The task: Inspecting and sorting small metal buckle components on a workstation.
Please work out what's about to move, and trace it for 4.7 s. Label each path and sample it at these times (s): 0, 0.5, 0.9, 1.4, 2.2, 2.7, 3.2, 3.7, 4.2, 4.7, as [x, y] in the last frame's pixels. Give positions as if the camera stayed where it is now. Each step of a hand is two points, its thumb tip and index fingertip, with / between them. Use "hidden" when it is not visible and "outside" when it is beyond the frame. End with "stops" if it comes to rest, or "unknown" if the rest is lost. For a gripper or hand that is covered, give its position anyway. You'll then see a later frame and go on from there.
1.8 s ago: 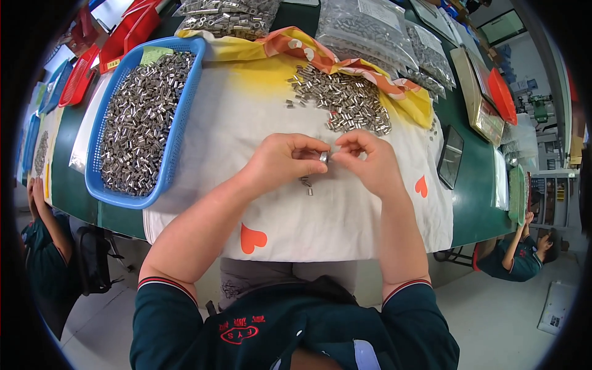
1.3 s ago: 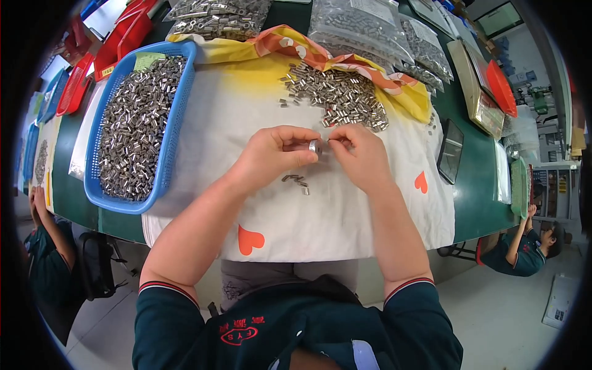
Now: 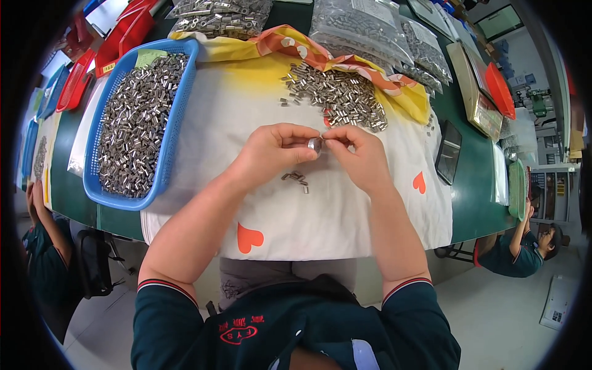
left hand: [313, 155]/[316, 139] [312, 154]/[314, 138] [318, 167]/[321, 150] [312, 153]/[316, 136] [315, 163]/[318, 146] [314, 158]/[317, 140] [312, 154]/[316, 137] [313, 156]/[317, 139] [312, 159]/[316, 141] [316, 166]/[319, 149]
right hand: [330, 144]/[328, 138] [326, 153]/[327, 146] [340, 132]/[341, 126] [336, 141]/[333, 137] [328, 155]/[330, 150] [349, 143]/[349, 140] [330, 152]/[324, 143] [341, 147]/[338, 142] [327, 156]/[326, 151] [343, 143]/[343, 137]

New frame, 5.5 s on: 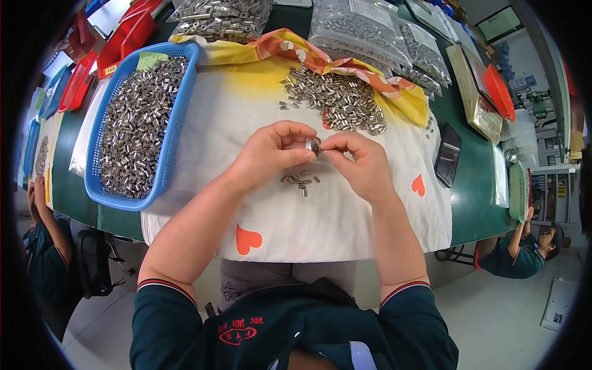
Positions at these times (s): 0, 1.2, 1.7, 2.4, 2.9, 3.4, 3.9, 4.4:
round silver metal ring gauge: [313, 146] [314, 156] [312, 144] [315, 153] [317, 154] [313, 146] [316, 158] [314, 146]
left hand: [309, 153]/[314, 135] [311, 167]/[317, 150] [308, 151]/[312, 133] [312, 162]/[315, 146] [315, 166]/[318, 150] [313, 156]/[315, 140] [315, 168]/[317, 150] [314, 155]/[316, 139]
right hand: [328, 153]/[327, 146] [337, 133]/[339, 131] [332, 147]/[332, 142] [329, 154]/[328, 148] [330, 142]/[329, 138] [325, 155]/[324, 149] [348, 137]/[347, 132] [331, 148]/[331, 145]

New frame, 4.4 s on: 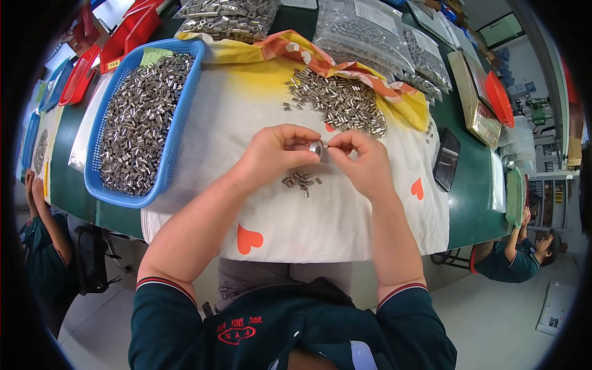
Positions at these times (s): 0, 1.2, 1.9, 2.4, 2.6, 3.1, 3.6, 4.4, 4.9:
round silver metal ring gauge: [316, 148] [318, 158] [316, 149] [314, 160] [316, 162] [314, 150] stops
left hand: [316, 156]/[318, 140] [317, 170]/[320, 155] [314, 158]/[317, 143] [314, 169]/[319, 153] [316, 170]/[320, 155] [313, 156]/[317, 140] [315, 159]/[316, 145] stops
right hand: [333, 150]/[333, 147] [334, 131]/[336, 128] [327, 157]/[327, 153] [326, 163]/[329, 157] [361, 135]/[363, 133] [337, 153]/[336, 149] [325, 158]/[324, 152] [349, 139]/[350, 137] [327, 157]/[327, 152]

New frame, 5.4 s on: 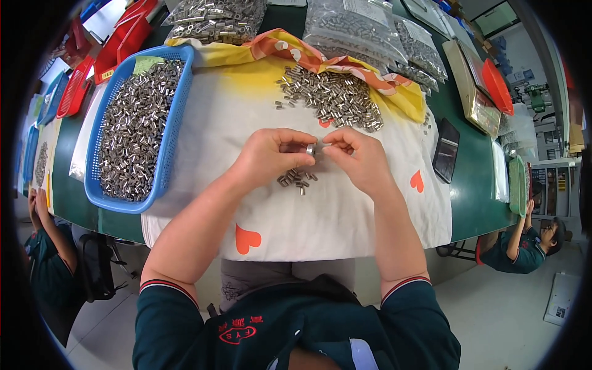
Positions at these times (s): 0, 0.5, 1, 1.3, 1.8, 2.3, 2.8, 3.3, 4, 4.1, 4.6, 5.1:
round silver metal ring gauge: [311, 150] [320, 165] [314, 147] [313, 147] [312, 153] [316, 161] [314, 145] [312, 148] [314, 150] [312, 147] [313, 147] [315, 153]
small metal sleeve: hidden hidden hidden hidden hidden hidden [332, 139] [317, 151] hidden hidden hidden hidden
left hand: [309, 158]/[311, 142] [317, 173]/[322, 155] [309, 154]/[313, 134] [310, 157]/[314, 140] [311, 161]/[315, 146] [312, 171]/[319, 155] [311, 153]/[315, 136] [312, 157]/[314, 142] [314, 160]/[317, 143] [312, 155]/[316, 138] [313, 156]/[316, 139] [313, 162]/[318, 146]
right hand: [329, 151]/[327, 144] [352, 137]/[348, 133] [330, 153]/[328, 147] [327, 154]/[327, 151] [323, 159]/[323, 153] [353, 132]/[355, 130] [337, 142]/[336, 138] [326, 156]/[326, 147] [346, 136]/[345, 131] [346, 135]/[346, 133] [325, 154]/[324, 148] [337, 139]/[338, 131]

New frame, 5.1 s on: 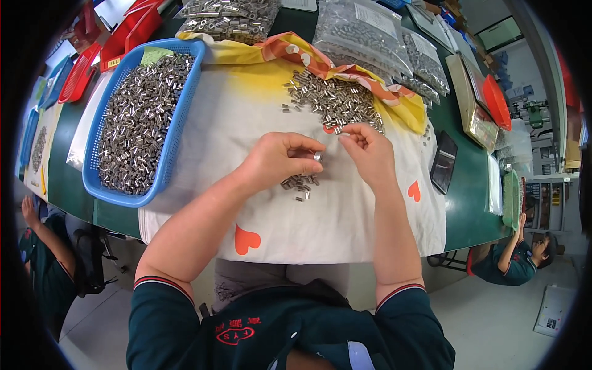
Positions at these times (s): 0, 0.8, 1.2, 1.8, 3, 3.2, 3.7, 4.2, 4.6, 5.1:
right hand: [339, 145]/[340, 137] [327, 155]/[325, 149] [326, 157]/[324, 149] [333, 140]/[332, 134] [348, 136]/[350, 130] [337, 138]/[337, 131] [343, 144]/[343, 139] [327, 155]/[326, 149] [324, 155]/[324, 148] [338, 132]/[335, 126]

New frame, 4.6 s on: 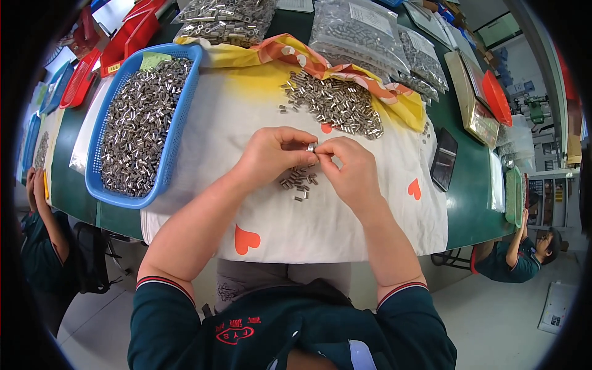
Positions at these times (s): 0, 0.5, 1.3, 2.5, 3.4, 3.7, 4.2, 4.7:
right hand: [323, 155]/[323, 148] [337, 132]/[335, 126] [326, 155]/[325, 149] [338, 134]/[340, 128] [322, 156]/[322, 149] [327, 154]/[325, 144] [334, 139]/[335, 135] [326, 156]/[326, 150]

